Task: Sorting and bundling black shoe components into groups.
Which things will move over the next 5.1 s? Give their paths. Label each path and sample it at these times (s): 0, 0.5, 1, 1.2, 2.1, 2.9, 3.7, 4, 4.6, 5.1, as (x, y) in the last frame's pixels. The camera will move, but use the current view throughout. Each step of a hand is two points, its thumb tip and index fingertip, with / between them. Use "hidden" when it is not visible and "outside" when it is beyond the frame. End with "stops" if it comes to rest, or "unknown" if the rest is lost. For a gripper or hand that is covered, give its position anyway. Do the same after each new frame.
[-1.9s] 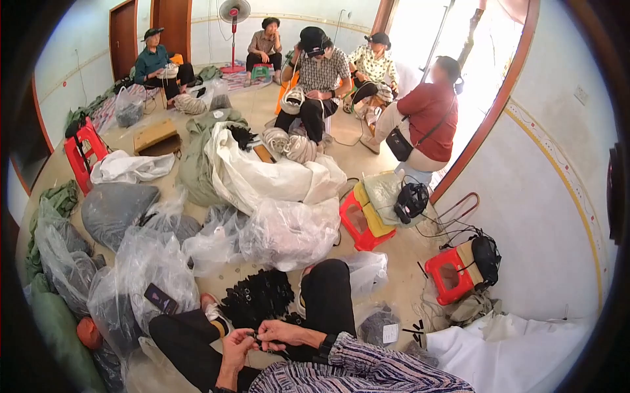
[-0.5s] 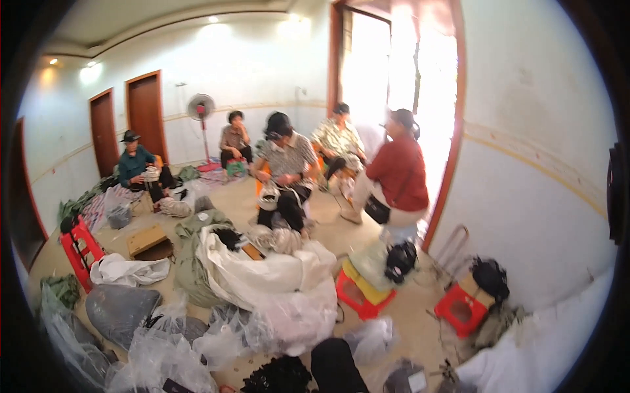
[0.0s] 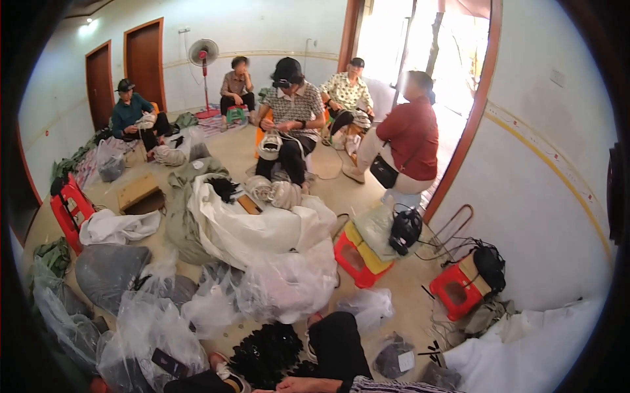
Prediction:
left hand: outside/(274, 392) (273, 392)/(271, 386) (273, 392)/(272, 386) outside/(273, 389) (274, 392)/(273, 388) outside unknown
right hand: (279, 392)/outside (277, 389)/outside (278, 388)/outside (279, 392)/outside (279, 389)/outside (286, 363)/(277, 354) (295, 363)/(286, 360) (298, 363)/(289, 362) outside outside

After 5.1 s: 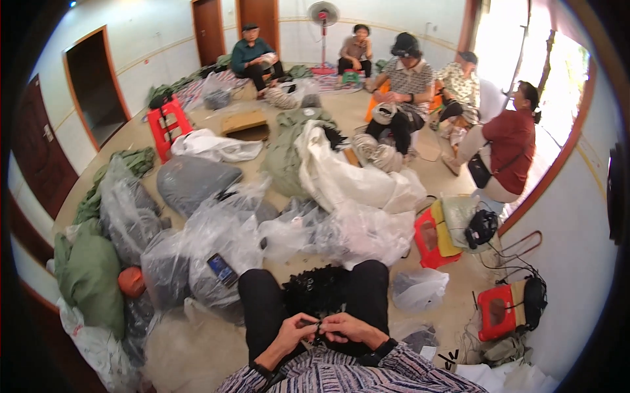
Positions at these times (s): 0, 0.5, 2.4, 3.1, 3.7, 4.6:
right hand: (324, 326)/(322, 333) (326, 324)/(324, 330) (360, 306)/(349, 303) (319, 326)/(316, 334) (326, 325)/(327, 335) (325, 326)/(324, 335)

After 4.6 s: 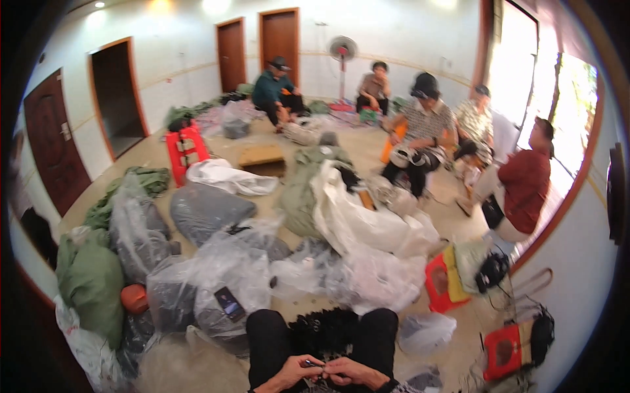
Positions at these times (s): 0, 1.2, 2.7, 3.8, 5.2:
right hand: (325, 370)/(323, 379) (323, 366)/(318, 374) (324, 368)/(321, 377) (320, 364)/(317, 375) (320, 358)/(321, 376)

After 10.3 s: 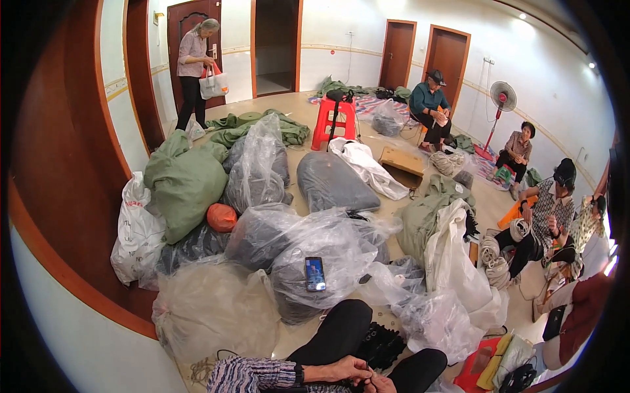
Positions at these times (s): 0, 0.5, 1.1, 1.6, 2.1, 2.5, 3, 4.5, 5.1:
small black strap with ring: (370, 371) hidden hidden (380, 383) (376, 384) (377, 384) (372, 385) (371, 387) hidden
left hand: (369, 374)/(370, 375) (367, 375)/(367, 376) (365, 385)/(368, 380) (373, 385)/(378, 379) (370, 383)/(374, 381) (370, 382)/(373, 380) (367, 383)/(370, 381) (369, 387)/(372, 385) (357, 391)/(359, 390)
right hand: (377, 373)/(367, 381) (363, 376)/(360, 386) (363, 382)/(366, 385) (397, 378)/(382, 390) (390, 378)/outside (391, 378)/(379, 392) (386, 379)/outside (384, 381)/outside outside/(360, 392)

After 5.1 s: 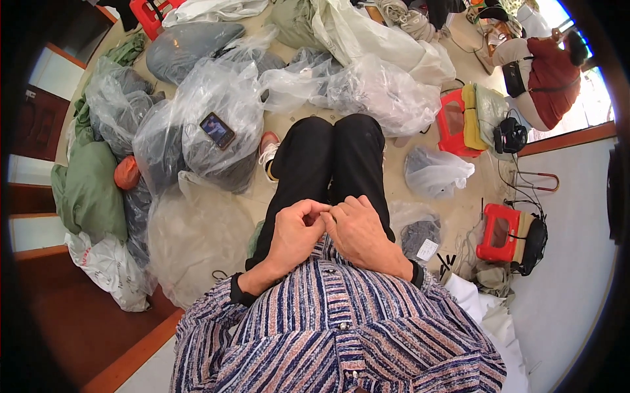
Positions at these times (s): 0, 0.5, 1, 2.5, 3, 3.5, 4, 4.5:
small black strap with ring: hidden hidden (324, 164) (328, 157) (332, 162) (333, 165) (332, 167) (336, 170)
left hand: (328, 219)/(330, 215) (325, 197)/(331, 188) (326, 166)/(329, 156) (333, 162)/(330, 159) (336, 166)/(334, 160) (334, 170)/(333, 164) (336, 174)/(337, 167) (337, 176)/(337, 168)
right hand: (328, 226)/(332, 218) (331, 192)/(340, 191) (329, 163)/(328, 177) (334, 156)/(331, 156) (338, 155)/(338, 162) (338, 165)/(339, 163) (336, 167)/(337, 170) (339, 169)/(338, 176)

